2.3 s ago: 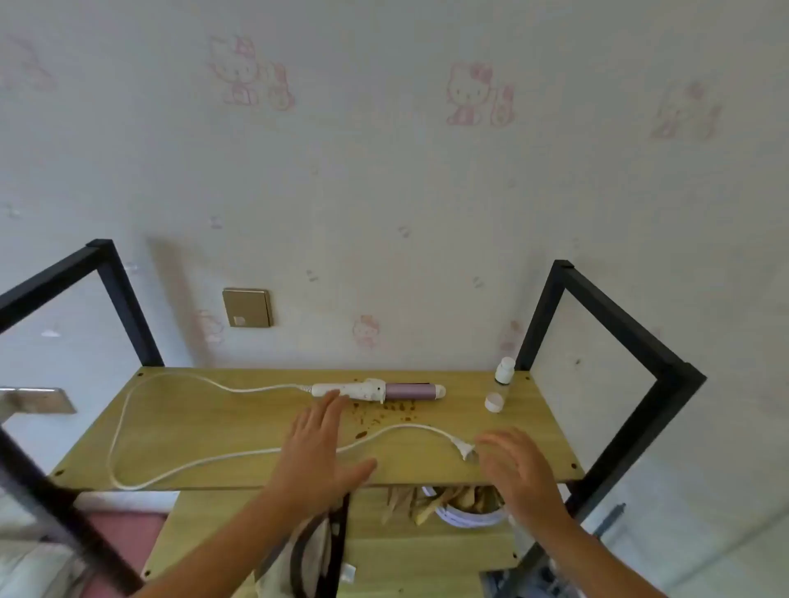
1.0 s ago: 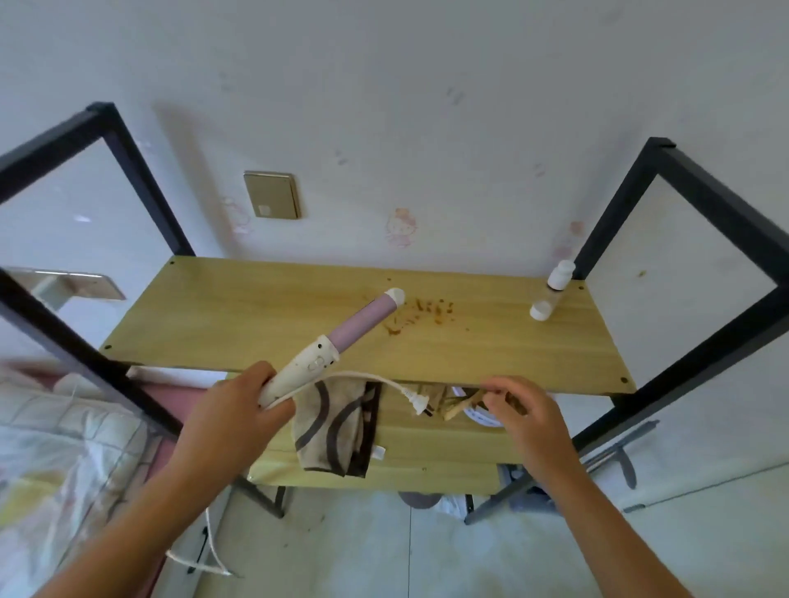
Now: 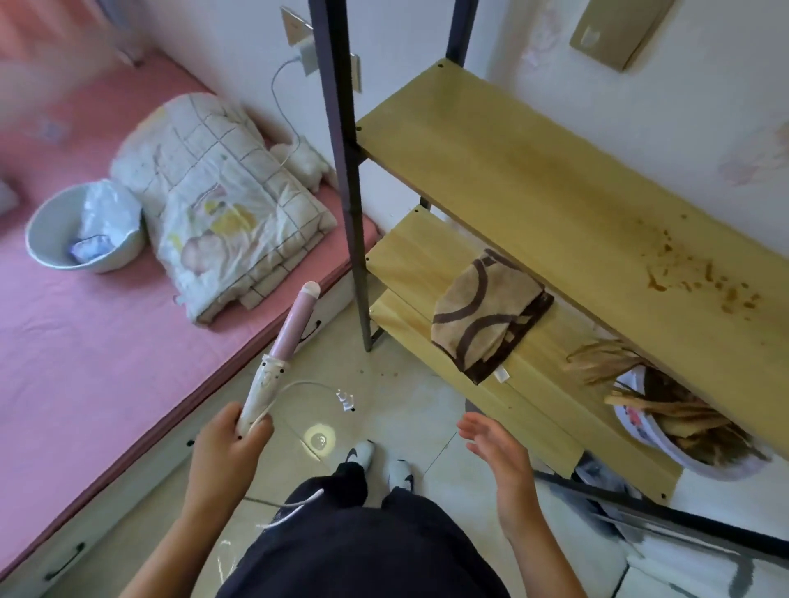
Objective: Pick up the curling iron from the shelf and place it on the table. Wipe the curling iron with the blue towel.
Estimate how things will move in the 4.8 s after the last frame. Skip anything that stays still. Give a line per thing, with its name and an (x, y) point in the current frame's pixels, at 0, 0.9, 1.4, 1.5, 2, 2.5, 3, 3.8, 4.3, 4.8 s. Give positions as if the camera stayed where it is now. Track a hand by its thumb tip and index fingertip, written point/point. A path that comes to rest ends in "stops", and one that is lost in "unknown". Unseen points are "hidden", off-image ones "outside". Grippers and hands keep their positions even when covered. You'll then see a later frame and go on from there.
white and purple curling iron: (272, 367) outside outside outside outside hidden hidden hidden outside hidden
left hand: (269, 422)/(260, 433) outside outside outside outside unknown
right hand: (472, 435)/(460, 419) (106, 530)/(82, 510) outside outside outside outside unknown

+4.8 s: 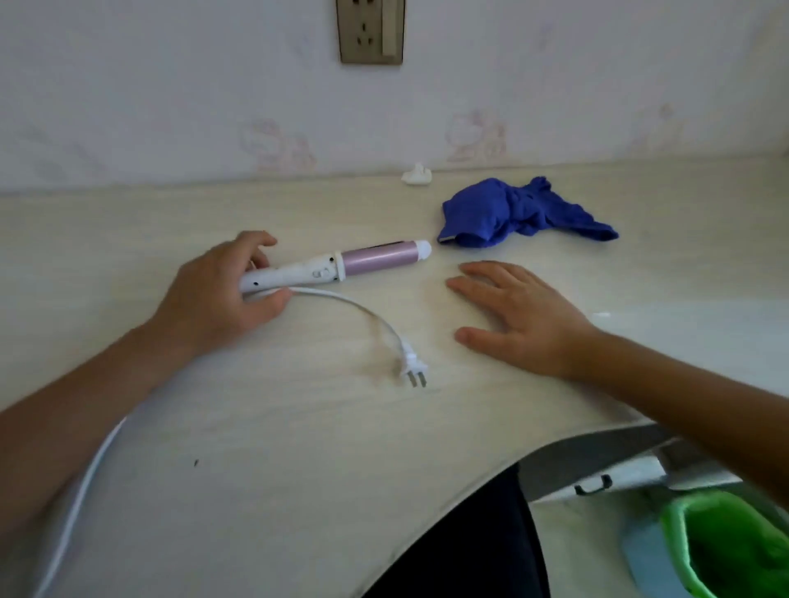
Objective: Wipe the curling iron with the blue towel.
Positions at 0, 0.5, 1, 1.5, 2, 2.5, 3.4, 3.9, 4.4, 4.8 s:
white and purple curling iron: (323, 269) (318, 269) (319, 253) (270, 108) (240, 118) (203, 89) (231, 76) (243, 100) (239, 77) (248, 96)
dark blue towel: (518, 210) (518, 210) (493, 204) (378, 183) (296, 182) (269, 188) (288, 169) (299, 159) (299, 162) (311, 159)
left hand: (286, 292)/(276, 245) (256, 283)/(259, 268) (264, 275)/(261, 283) (249, 177)/(254, 195) (231, 186)/(243, 210) (215, 162)/(225, 159) (238, 151)/(249, 156) (241, 155)/(265, 164) (239, 154)/(262, 162) (243, 156)/(270, 170)
right hand: (458, 325)/(452, 273) (480, 264)/(483, 236) (464, 218)/(465, 182) (356, 147)/(370, 100) (287, 135)/(279, 94) (248, 176)/(233, 131) (272, 141)/(255, 89) (285, 117)/(275, 65) (280, 125)/(269, 75) (292, 90)/(288, 48)

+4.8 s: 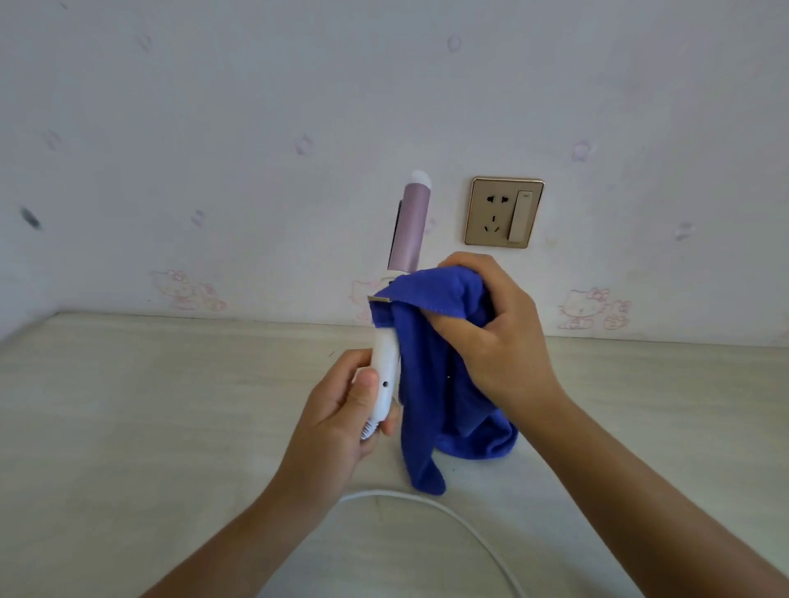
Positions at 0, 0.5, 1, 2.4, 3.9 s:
white and purple curling iron: (392, 311) (391, 314) (373, 312) (370, 306) (383, 328)
dark blue towel: (438, 364) (440, 365) (391, 386) (418, 371) (431, 361)
left hand: (376, 370)/(401, 384) (365, 376)/(390, 376) (333, 375)/(364, 358) (359, 356)/(381, 363) (362, 365)/(394, 361)
right hand: (433, 303)/(438, 271) (432, 304)/(437, 272) (387, 376)/(373, 336) (408, 334)/(408, 291) (430, 305)/(434, 269)

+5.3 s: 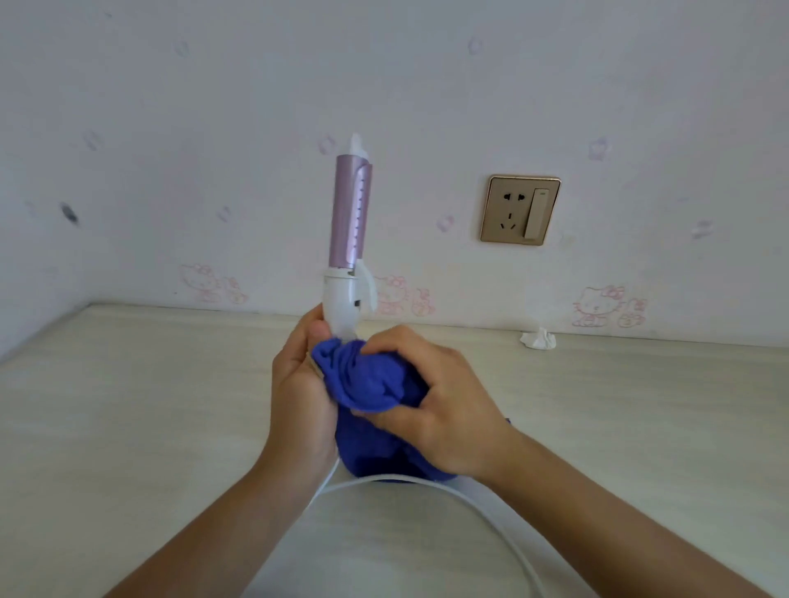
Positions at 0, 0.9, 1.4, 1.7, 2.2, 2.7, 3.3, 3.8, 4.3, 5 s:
white and purple curling iron: (344, 293) (358, 299) (375, 309) (357, 311) (355, 311) (363, 315) (348, 310) (355, 320) (340, 312) (352, 328)
dark blue towel: (374, 395) (395, 383) (432, 365) (389, 393) (378, 404) (403, 384) (375, 411) (383, 397) (365, 430) (398, 389)
left hand: (338, 331)/(359, 332) (328, 321)/(370, 350) (362, 335)/(383, 316) (346, 323)/(371, 315) (347, 314)/(360, 357) (358, 339)/(387, 335) (326, 307)/(333, 366) (332, 314)/(352, 316) (312, 306)/(337, 315) (365, 341)/(372, 344)
right hand: (360, 398)/(365, 359) (388, 359)/(394, 324) (420, 327)/(422, 288) (378, 377)/(376, 342) (367, 405)/(361, 367) (390, 364)/(390, 323) (364, 414)/(354, 374) (374, 397)/(364, 353) (372, 427)/(348, 385) (394, 362)/(383, 319)

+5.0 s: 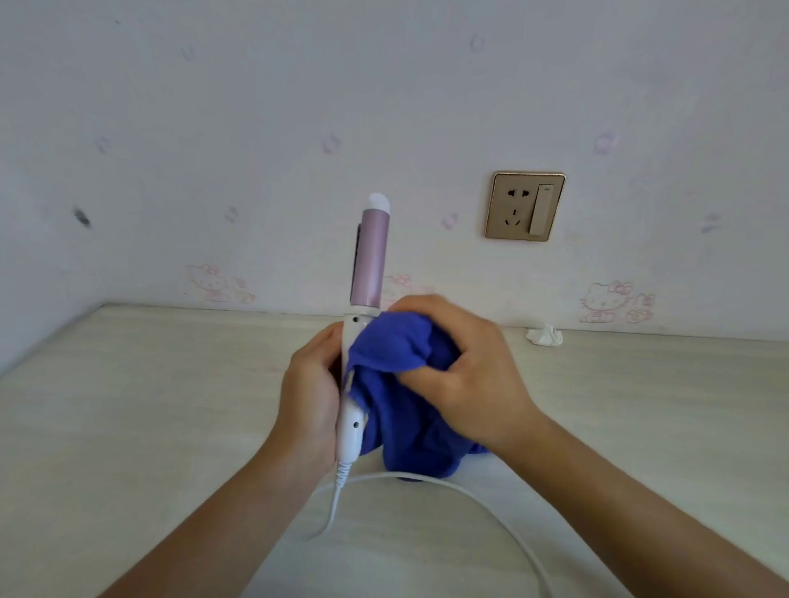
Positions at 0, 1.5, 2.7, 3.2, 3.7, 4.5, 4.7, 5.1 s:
white and purple curling iron: (357, 325) (371, 319) (422, 336) (416, 337) (408, 341) (395, 346) stops
dark blue towel: (403, 385) (417, 377) (489, 327) (493, 325) (490, 320) (459, 346) (486, 328) (479, 339)
left hand: (371, 338)/(377, 341) (348, 309)/(378, 347) (411, 351)/(424, 343) (418, 354)/(422, 334) (422, 367)/(414, 334) (404, 371)/(394, 329) (404, 373)/(399, 323) (400, 372)/(401, 319)
right hand: (399, 359)/(388, 316) (419, 346)/(404, 295) (488, 287)/(482, 243) (490, 288)/(485, 239) (488, 286)/(482, 237) (463, 297)/(458, 247) (485, 294)/(478, 241) (486, 283)/(479, 235)

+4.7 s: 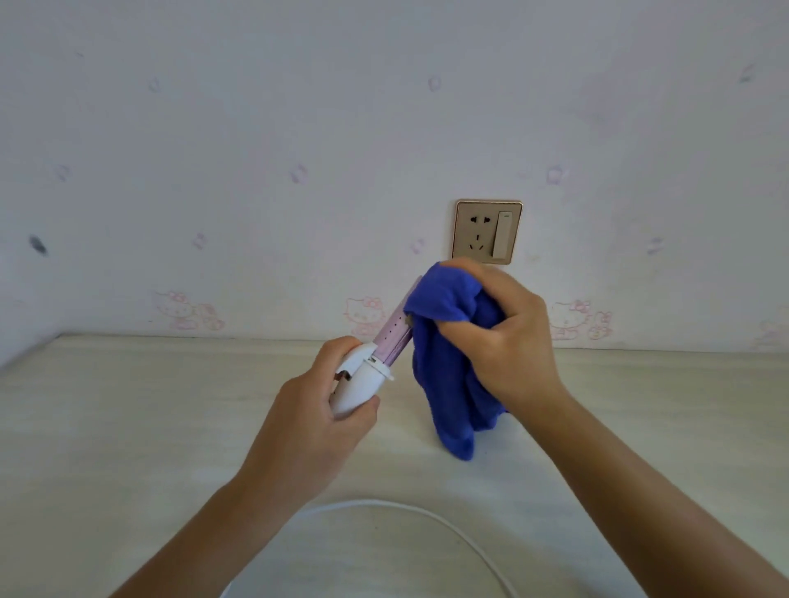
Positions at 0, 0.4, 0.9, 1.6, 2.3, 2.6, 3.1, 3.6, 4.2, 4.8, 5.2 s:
white and purple curling iron: (367, 372) (366, 372) (368, 372) (364, 373) (344, 364) (356, 369) (352, 371) (347, 370) (347, 361) (344, 368) (352, 373)
dark blue towel: (450, 351) (444, 363) (436, 367) (427, 360) (394, 395) (434, 343) (436, 355) (439, 349) (404, 357) (396, 375) (412, 350)
left hand: (372, 398)/(366, 349) (369, 398)/(367, 345) (374, 399)/(362, 344) (381, 400)/(364, 384) (361, 383)/(358, 358) (369, 380)/(362, 356) (372, 384)/(356, 363) (359, 372)/(349, 379) (342, 357)/(349, 355) (370, 389)/(361, 363) (370, 388)/(351, 388)
right hand: (449, 318)/(439, 269) (448, 307)/(440, 263) (443, 316)/(436, 268) (424, 343)/(410, 294) (392, 362)/(377, 315) (433, 330)/(422, 282) (435, 326)/(425, 276) (440, 317)/(431, 268) (401, 351)/(392, 301) (392, 357)/(380, 309) (411, 349)/(400, 300)

